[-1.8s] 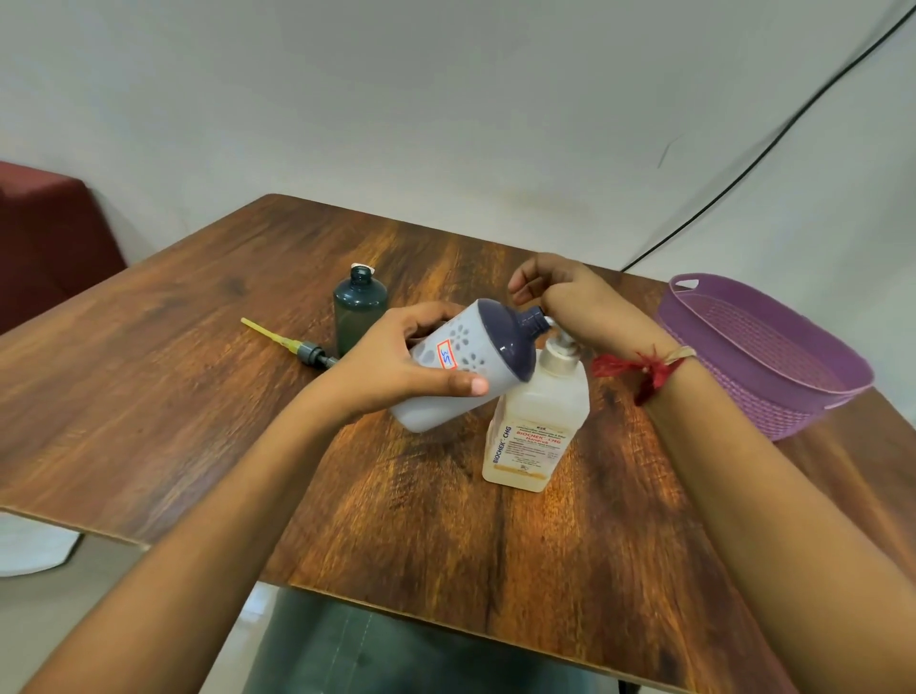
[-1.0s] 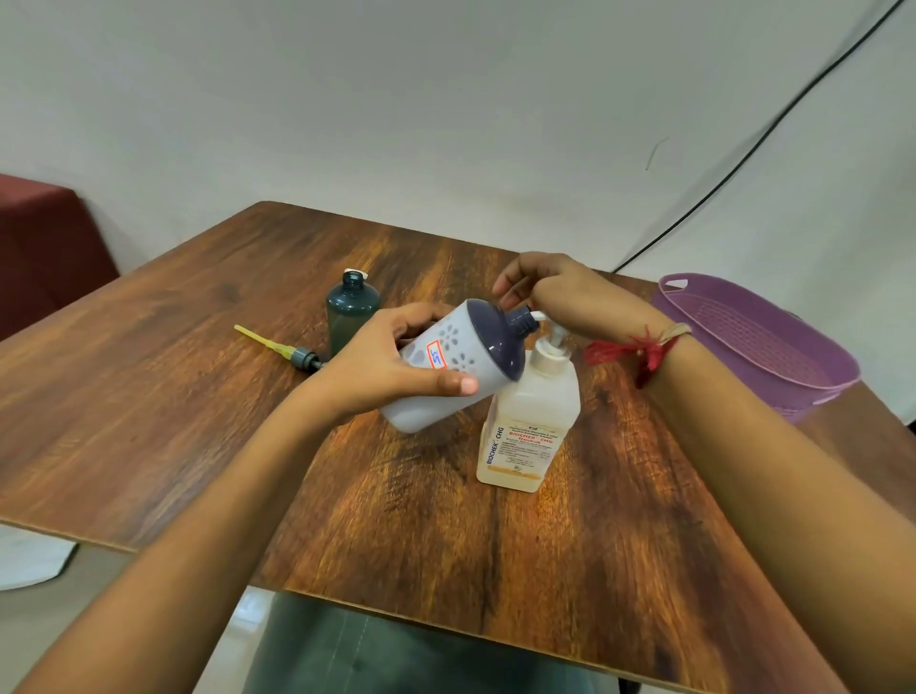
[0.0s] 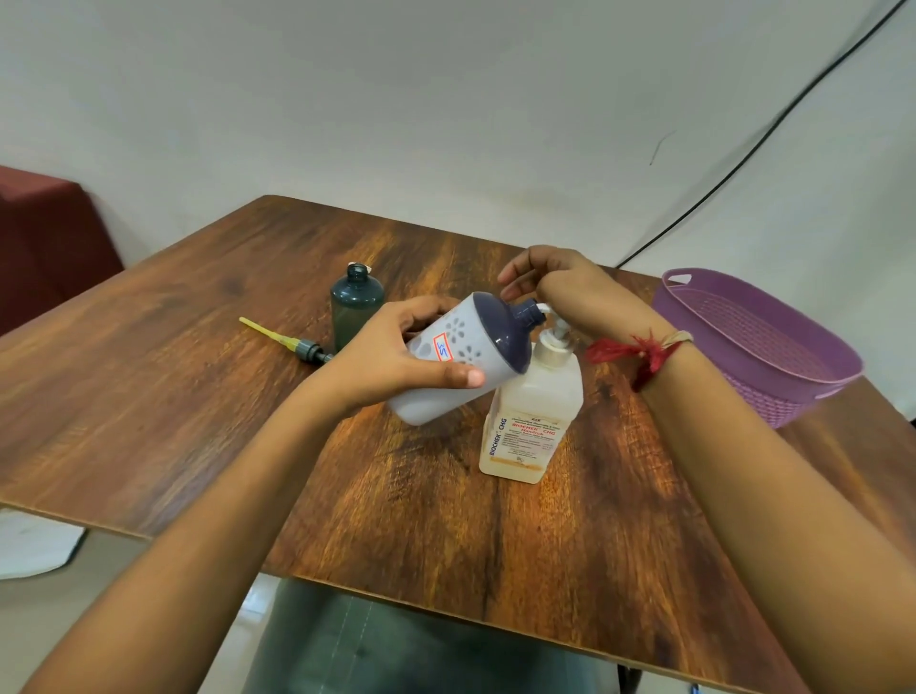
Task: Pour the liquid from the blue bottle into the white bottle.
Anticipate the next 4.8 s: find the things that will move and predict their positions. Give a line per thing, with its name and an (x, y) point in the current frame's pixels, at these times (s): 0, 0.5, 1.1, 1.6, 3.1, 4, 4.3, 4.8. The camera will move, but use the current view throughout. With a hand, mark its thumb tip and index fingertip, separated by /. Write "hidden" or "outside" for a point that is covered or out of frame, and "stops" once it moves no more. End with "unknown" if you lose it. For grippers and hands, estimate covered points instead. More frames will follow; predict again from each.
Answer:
right hand: (539, 293)/(501, 282) (536, 293)/(500, 284) (541, 297)/(505, 296) (538, 293)/(503, 292) (537, 293)/(505, 289) (534, 295)/(509, 284) (520, 233)/(534, 273) (562, 267)/(551, 271)

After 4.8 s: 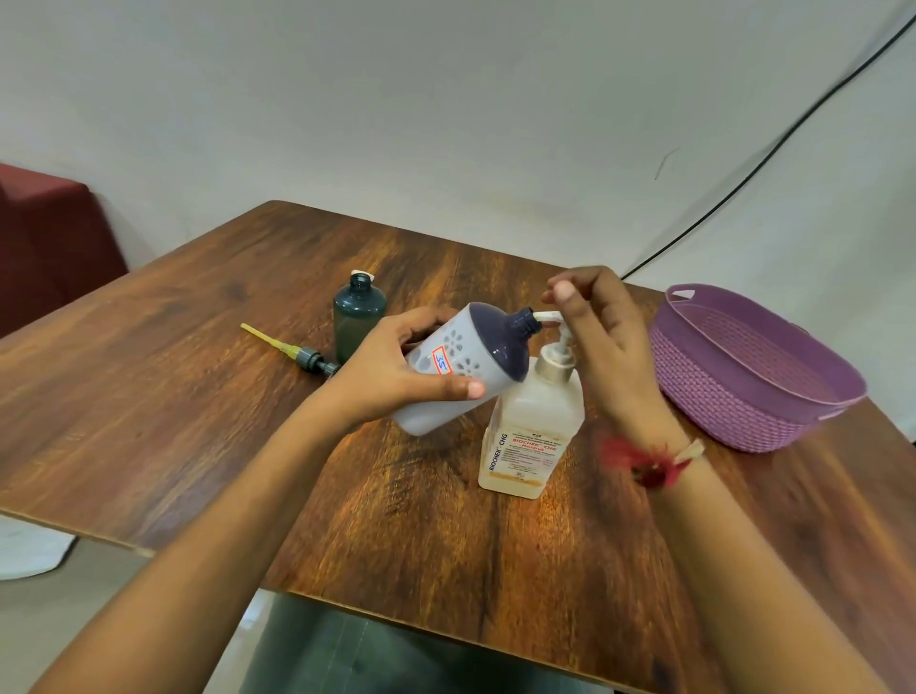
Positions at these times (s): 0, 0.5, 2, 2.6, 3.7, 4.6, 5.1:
right hand: (560, 284)/(548, 287) (535, 353)/(565, 307) (541, 361)/(556, 326) (534, 361)/(559, 311) (530, 355)/(556, 318) stops

